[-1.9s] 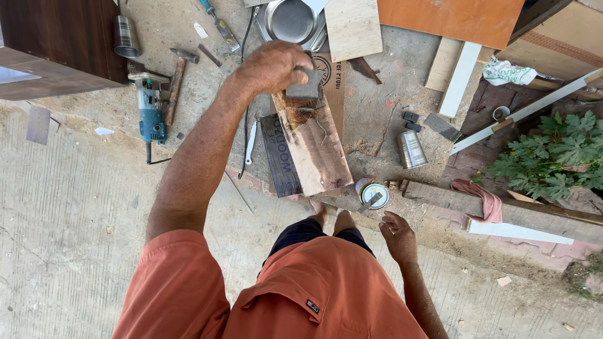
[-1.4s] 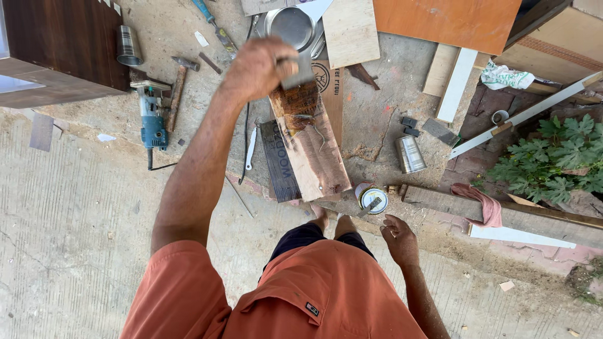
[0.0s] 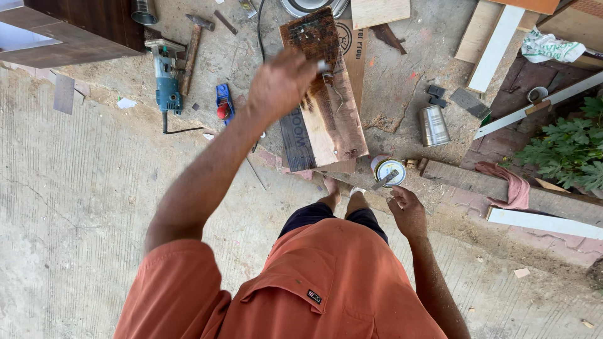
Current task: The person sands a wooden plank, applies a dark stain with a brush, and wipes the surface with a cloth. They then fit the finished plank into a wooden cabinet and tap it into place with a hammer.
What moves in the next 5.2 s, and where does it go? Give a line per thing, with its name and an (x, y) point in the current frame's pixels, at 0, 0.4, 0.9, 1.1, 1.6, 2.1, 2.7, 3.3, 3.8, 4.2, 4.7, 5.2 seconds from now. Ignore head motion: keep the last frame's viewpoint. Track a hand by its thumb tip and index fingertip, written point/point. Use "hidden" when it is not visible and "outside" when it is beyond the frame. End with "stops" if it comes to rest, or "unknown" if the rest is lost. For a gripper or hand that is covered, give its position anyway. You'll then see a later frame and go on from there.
small grey and white laminate scraper card: (322, 66) (332, 110) (344, 166) (347, 161) (355, 145) (346, 118) (335, 88) (366, 152) (350, 134) (351, 144) (351, 145) (339, 99)
left hand: (315, 68)/(310, 70) (312, 84)/(313, 91) (334, 155)/(334, 156) (336, 116)/(326, 123) (344, 125)/(339, 131) (339, 99)/(339, 104) (330, 86)/(327, 95) (363, 155)/(362, 149) (346, 138)/(343, 136) (351, 152)/(347, 147) (353, 146)/(346, 133) outside
right hand: (389, 199)/(394, 186) (385, 199)/(390, 186) (384, 204)/(389, 190) (381, 203)/(386, 190) (381, 206)/(386, 192) (383, 206)/(389, 192) (389, 203)/(395, 189) (389, 206)/(394, 192) (390, 204)/(395, 190) (389, 206)/(394, 193) (394, 206)/(399, 192) (400, 205)/(406, 192)

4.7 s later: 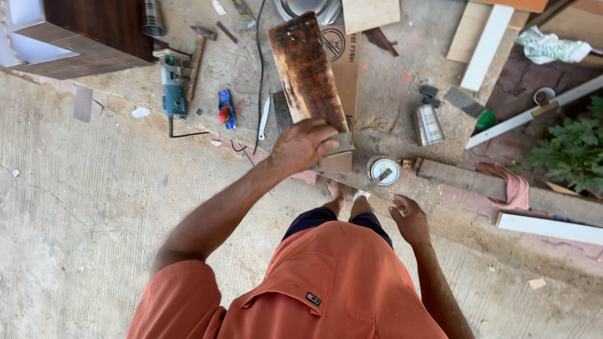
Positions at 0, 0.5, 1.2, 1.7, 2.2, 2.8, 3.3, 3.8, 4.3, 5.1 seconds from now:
small grey and white laminate scraper card: (339, 143) (327, 99) (310, 37) (308, 12) (313, 26) (319, 73) (293, 31) (337, 156) (297, 23) (307, 103)
left hand: (341, 143)/(335, 132) outside (314, 32)/(307, 28) outside (327, 18)/(321, 4) (327, 71)/(327, 62) (294, 22)/(291, 17) (331, 150)/(321, 154) (294, 15)/(287, 8) (307, 100)/(291, 103)

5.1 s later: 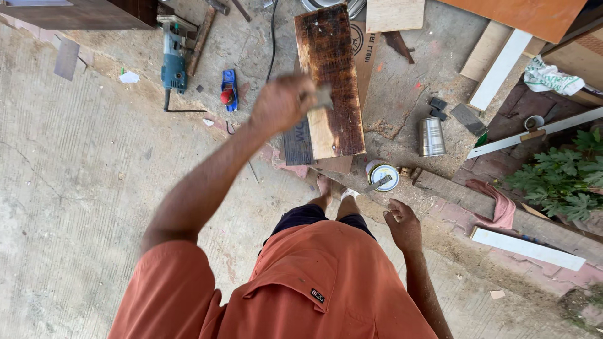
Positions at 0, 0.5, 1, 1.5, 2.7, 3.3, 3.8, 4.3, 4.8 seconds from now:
small grey and white laminate scraper card: (319, 98) (314, 132) (331, 75) (325, 164) (318, 147) (347, 93) (346, 149) (318, 168) (333, 138)
left hand: (320, 95)/(302, 95) (308, 145)/(301, 148) (316, 71)/(318, 77) (313, 150)/(311, 157) (312, 157)/(305, 155) (327, 94)/(328, 94) (326, 138)/(330, 140) (306, 185)/(309, 180) (323, 145)/(320, 144)
right hand: (386, 213)/(392, 200) (389, 218)/(394, 206) (389, 216)/(394, 203) (381, 221)/(387, 208) (380, 220)/(385, 206) (372, 210)/(377, 196) (365, 211)/(369, 197) stops

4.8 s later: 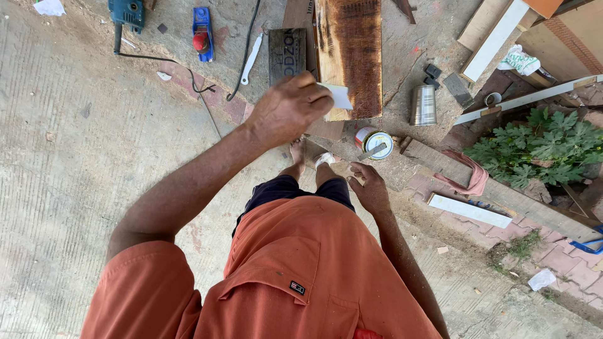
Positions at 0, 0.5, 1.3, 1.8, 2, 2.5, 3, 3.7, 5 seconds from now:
small grey and white laminate scraper card: (335, 97) (324, 134) (333, 125) outside outside (336, 54) (300, 41) (325, 0) outside
left hand: (323, 105)/(320, 103) (310, 154)/(315, 146) (317, 129)/(325, 131) outside outside (319, 41)/(316, 44) (284, 51)/(285, 49) (310, 6)/(306, 7) outside
right hand: (350, 179)/(353, 163) (350, 181)/(353, 166) (356, 178)/(360, 163) (357, 175)/(360, 159) (357, 178)/(361, 163) (357, 176)/(362, 160) (352, 175)/(355, 160) (344, 166)/(348, 149) (341, 170)/(343, 155)

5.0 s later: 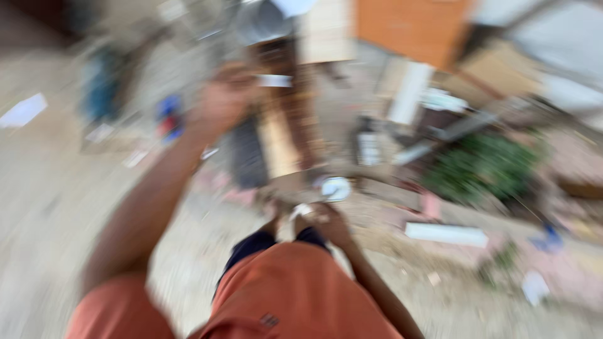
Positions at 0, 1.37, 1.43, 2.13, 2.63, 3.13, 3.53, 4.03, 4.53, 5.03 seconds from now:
small grey and white laminate scraper card: (273, 81) hidden hidden (283, 207) (312, 222) (358, 225) (382, 220) (371, 199) (346, 201) (341, 197)
narrow flat metal applicator strip: (331, 194) (331, 194) (331, 194) (331, 194) (331, 194) (331, 194) (331, 194) (338, 201) (324, 204) (318, 202)
left hand: (247, 87)/(250, 85) (325, 139)/(323, 135) (327, 148)/(325, 143) (272, 213)/(272, 206) (303, 227)/(305, 221) (346, 230)/(347, 226) (342, 224)/(341, 219) (338, 204)/(334, 208) (320, 191)/(321, 195) (326, 190)/(327, 194)
right hand: (310, 219)/(309, 205) (316, 238)/(322, 224) (318, 237)/(324, 224) unknown

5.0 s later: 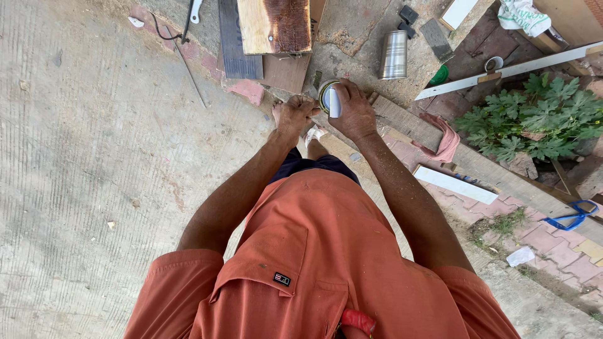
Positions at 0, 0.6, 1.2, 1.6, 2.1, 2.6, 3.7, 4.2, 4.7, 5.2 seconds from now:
small grey and white laminate scraper card: (334, 103) (364, 90) (356, 87) (358, 89) (363, 94) (368, 97) (385, 129) (382, 127) (377, 132) (370, 140)
narrow flat metal applicator strip: (306, 103) (299, 98) (305, 100) (310, 102) (315, 104) (311, 113) outside outside (247, 13) (242, 7)
round white tin lid: (329, 97) (343, 94) (332, 89) (335, 90) (342, 93) (348, 93) (332, 95) stops
left hand: (317, 89)/(319, 96) (306, 97)/(305, 94) (317, 90)/(319, 89) (327, 92)/(326, 90) (306, 99)/(303, 95) (307, 106)/(302, 103) outside outside (218, 31)/(221, 24) (229, 11)/(227, 7)
right hand: (325, 113)/(331, 73) (338, 96)/(343, 75) (330, 88)/(333, 76) (332, 91)/(334, 78) (340, 96)/(344, 76) (349, 92)/(351, 78) (366, 124)/(372, 114) (366, 121)/(370, 111) (359, 126)/(365, 116) (353, 133)/(360, 123)

